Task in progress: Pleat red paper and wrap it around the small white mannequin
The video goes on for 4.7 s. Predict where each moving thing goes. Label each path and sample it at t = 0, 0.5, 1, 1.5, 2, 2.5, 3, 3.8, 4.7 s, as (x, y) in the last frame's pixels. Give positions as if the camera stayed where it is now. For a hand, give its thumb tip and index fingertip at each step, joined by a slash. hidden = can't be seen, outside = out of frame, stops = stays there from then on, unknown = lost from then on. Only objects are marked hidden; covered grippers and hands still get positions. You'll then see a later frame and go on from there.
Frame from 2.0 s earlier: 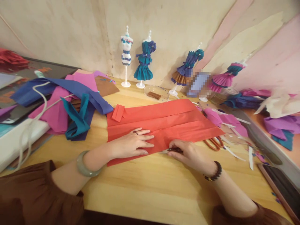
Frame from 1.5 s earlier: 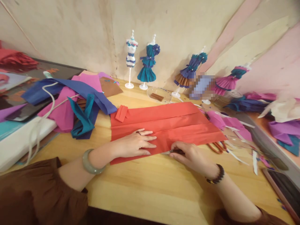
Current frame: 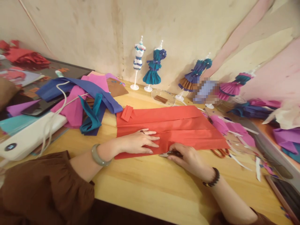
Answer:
small black thread snips: (171, 154) (170, 153) (168, 154) (167, 154) (167, 154) (166, 154) (166, 154) (165, 154) (163, 155)
right hand: (168, 155)/(170, 154) (167, 155)/(169, 154) (165, 157)/(167, 155) (164, 157)/(166, 154) (163, 156)/(165, 154) (162, 157)/(164, 154) (161, 157)/(163, 154) stops

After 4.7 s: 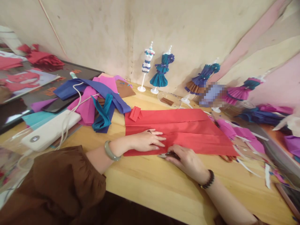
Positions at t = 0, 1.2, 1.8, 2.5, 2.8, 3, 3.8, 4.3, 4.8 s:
small black thread snips: (170, 155) (169, 154) (168, 154) (168, 154) (168, 154) (168, 154) (176, 155) (174, 157) (173, 158)
left hand: (158, 149)/(166, 149) (158, 147)/(165, 149) (158, 146)/(165, 149) (157, 146)/(165, 149) (157, 147)/(165, 149) (157, 147)/(166, 148) (156, 154)/(163, 147) (155, 156)/(162, 148) (155, 161)/(162, 147)
right hand: (166, 157)/(168, 154) (165, 157)/(167, 153) (165, 157)/(166, 153) (165, 157)/(167, 155) (165, 157)/(166, 154) (165, 157)/(166, 154) (172, 156)/(174, 155) (170, 158)/(172, 157) (170, 160)/(172, 158)

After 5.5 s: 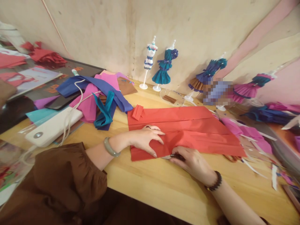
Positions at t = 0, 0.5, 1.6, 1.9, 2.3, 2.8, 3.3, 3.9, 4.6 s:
small black thread snips: (174, 156) (174, 156) (171, 157) (171, 157) (170, 158) (169, 158) (169, 158) stops
right hand: (171, 158)/(173, 157) (170, 159)/(172, 157) (168, 160)/(170, 157) (167, 160)/(170, 159) (166, 160)/(169, 158) (166, 161)/(168, 158) (165, 161)/(168, 158) (165, 161)/(168, 159) (163, 163)/(165, 159)

